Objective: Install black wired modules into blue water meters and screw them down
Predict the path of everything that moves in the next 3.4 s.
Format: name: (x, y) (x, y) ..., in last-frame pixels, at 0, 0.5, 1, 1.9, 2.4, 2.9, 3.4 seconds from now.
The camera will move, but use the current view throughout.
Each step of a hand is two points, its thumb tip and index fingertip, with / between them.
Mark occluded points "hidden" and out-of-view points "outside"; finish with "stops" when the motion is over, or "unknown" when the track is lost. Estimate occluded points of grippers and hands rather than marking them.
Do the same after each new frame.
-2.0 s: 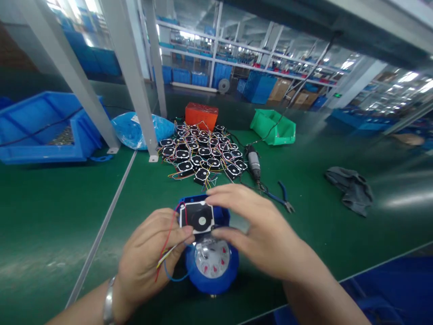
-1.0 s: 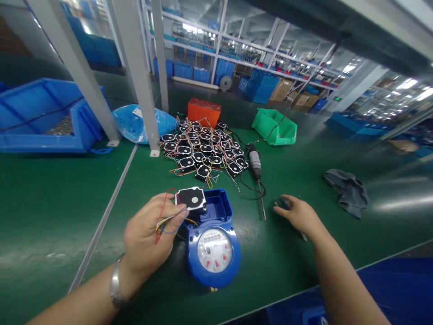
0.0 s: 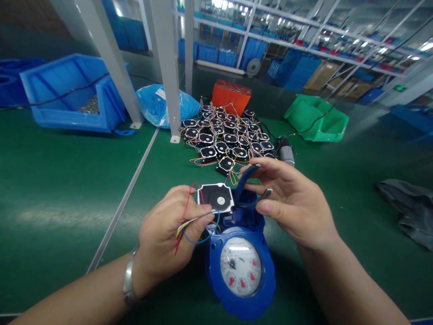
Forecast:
black wired module with white rim: (216, 198) (216, 199) (217, 198) (224, 205) (242, 206) (244, 209) (239, 212)
blue-handled pliers: (244, 190) (247, 191) (371, 173) (369, 256) stops
left hand: (207, 215)/(211, 217) (206, 216)/(210, 219) (208, 215)/(210, 217) (212, 226)/(219, 228) (217, 229)/(217, 229) (215, 217)/(203, 225) (219, 220)/(219, 209)
right hand: (254, 204)/(254, 162) (253, 203)/(255, 165) (362, 180)/(382, 136) (223, 223)/(218, 201) (244, 215)/(239, 197) (248, 216)/(238, 201) (245, 218)/(236, 214)

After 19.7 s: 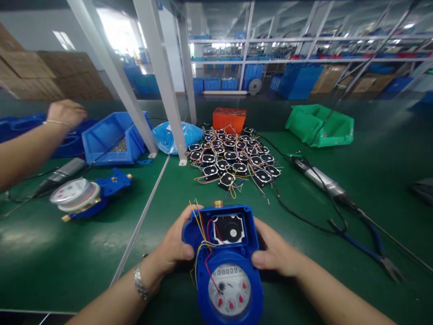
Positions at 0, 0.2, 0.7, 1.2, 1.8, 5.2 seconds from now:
black wired module with white rim: (229, 229) (229, 230) (229, 232) (226, 213) (227, 206) (234, 205)
blue water meter with open compartment: (227, 266) (227, 267) (227, 268) (228, 245) (226, 233) (236, 224)
water meter with exposed white dial and blue base: (88, 196) (88, 196) (88, 196) (88, 196) (92, 190) (109, 196)
left hand: (194, 249)/(207, 212) (194, 252)/(207, 213) (194, 261)/(206, 214) (197, 220)/(208, 204) (91, 172)/(78, 162) unknown
right hand: (254, 260)/(225, 219) (254, 263)/(225, 220) (255, 265)/(225, 220) (242, 224)/(228, 211) (240, 215)/(232, 206) (250, 220)/(239, 206)

